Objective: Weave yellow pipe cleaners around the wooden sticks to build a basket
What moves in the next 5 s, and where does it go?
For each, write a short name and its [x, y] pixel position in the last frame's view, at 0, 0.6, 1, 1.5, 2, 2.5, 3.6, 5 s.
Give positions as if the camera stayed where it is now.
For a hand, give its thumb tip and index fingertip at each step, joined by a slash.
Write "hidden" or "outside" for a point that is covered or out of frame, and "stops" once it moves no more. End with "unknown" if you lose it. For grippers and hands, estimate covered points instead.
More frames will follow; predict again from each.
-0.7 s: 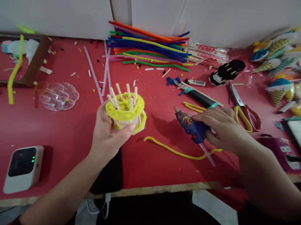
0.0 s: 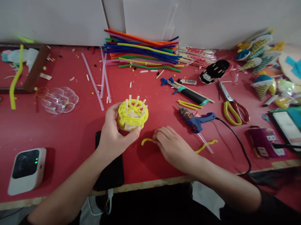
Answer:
yellow pipe cleaner and wooden stick basket: [134, 119] [142, 125] [143, 127] stops
long yellow pipe cleaner: [196, 152] [161, 138] [170, 140] [171, 138] [157, 149] [152, 136] [151, 135] [161, 136]
right hand: [157, 139]/[154, 144] [166, 137]/[165, 140] [160, 140]/[164, 143] [164, 139]/[166, 141] [160, 154]/[158, 154] [157, 138]/[154, 137] [157, 135]/[151, 134] unknown

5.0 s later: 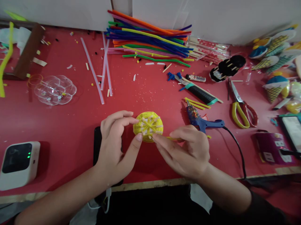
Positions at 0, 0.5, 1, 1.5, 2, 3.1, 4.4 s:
yellow pipe cleaner and wooden stick basket: [148, 126] [148, 126] [150, 127] [150, 127] [150, 127] [153, 132] [154, 120]
long yellow pipe cleaner: [169, 138] [174, 140] [165, 142] [177, 143] [163, 142] [170, 141] [159, 135]
left hand: [136, 134]/[138, 124] [139, 136]/[139, 115] [143, 136]/[139, 119] [146, 134]/[139, 128] [150, 133]/[146, 130] [148, 140]/[148, 147] [156, 139]/[157, 135]

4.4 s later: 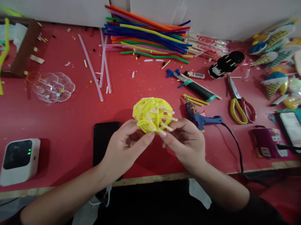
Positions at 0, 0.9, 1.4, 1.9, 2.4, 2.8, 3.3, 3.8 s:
right hand: [159, 133]/[168, 135] [158, 137]/[168, 136] [158, 135]/[166, 135] [158, 138]/[170, 137] [158, 138]/[169, 140] [158, 139]/[167, 143] [159, 139]/[164, 142] [157, 139]/[163, 139]

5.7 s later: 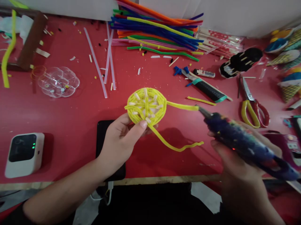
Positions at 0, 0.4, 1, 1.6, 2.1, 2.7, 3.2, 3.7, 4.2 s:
yellow pipe cleaner and wooden stick basket: [147, 107] [140, 104] [139, 103] [136, 101] [132, 98] [128, 97] [131, 99] [139, 105] [145, 108]
blue hot glue gun: hidden [246, 118] [242, 113] [197, 119] [200, 120] [200, 120] [205, 126] [218, 142] [192, 137]
long yellow pipe cleaner: [167, 144] [163, 141] [164, 139] [163, 136] [162, 135] [159, 133] [160, 131] [162, 135] [162, 137]
short yellow pipe cleaner piece: hidden [201, 88] [170, 156] [150, 172] [142, 174] [203, 95] stops
left hand: [148, 119]/[150, 118] [142, 113]/[146, 113] [141, 114]/[142, 113] [139, 112]/[140, 111] [136, 109]/[132, 110] [134, 107]/[129, 108] [138, 111]/[134, 112] [143, 116]/[145, 110] [150, 121]/[152, 118]

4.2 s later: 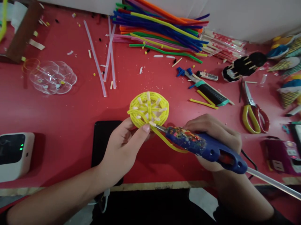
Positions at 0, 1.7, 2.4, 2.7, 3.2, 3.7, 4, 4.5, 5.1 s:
yellow pipe cleaner and wooden stick basket: [149, 110] [150, 109] [150, 110] [143, 107] [141, 105] [144, 108] [147, 111] [150, 113] [150, 113]
blue hot glue gun: [202, 145] hidden [208, 143] [216, 135] [219, 136] [224, 132] stops
long yellow pipe cleaner: [167, 142] [167, 142] [167, 143] [167, 141] [166, 140] [165, 143] [161, 137] [168, 133] [172, 135]
left hand: [153, 124]/[155, 121] [152, 122]/[154, 119] [154, 123]/[154, 119] [146, 117]/[149, 116] [143, 113]/[145, 115] [146, 118]/[149, 117] [143, 121]/[147, 122] [154, 128]/[154, 122] [154, 128]/[153, 123]

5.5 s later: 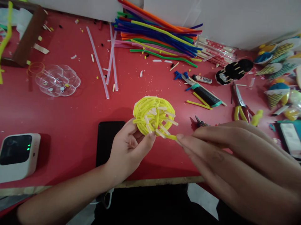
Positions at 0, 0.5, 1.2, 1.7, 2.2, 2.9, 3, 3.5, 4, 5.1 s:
long yellow pipe cleaner: [174, 137] [173, 142] [176, 132] [175, 128] [171, 127] [172, 136] [171, 135] [168, 134] [165, 133] [164, 128]
left hand: [157, 131]/[156, 126] [155, 134]/[159, 131] [154, 133]/[157, 127] [156, 132]/[157, 123] [155, 132]/[158, 125] [158, 146]/[161, 142] [159, 146]/[162, 142] [160, 147]/[162, 140] [159, 141]/[157, 140] [162, 137]/[162, 130]
right hand: [196, 157]/[179, 147] [195, 167]/[176, 157] [196, 166]/[173, 155] [181, 142]/[177, 136] [177, 133]/[173, 133] [172, 133]/[183, 139] [172, 133]/[183, 139] [170, 135]/[181, 140] [167, 135]/[178, 139] [172, 139]/[164, 138]

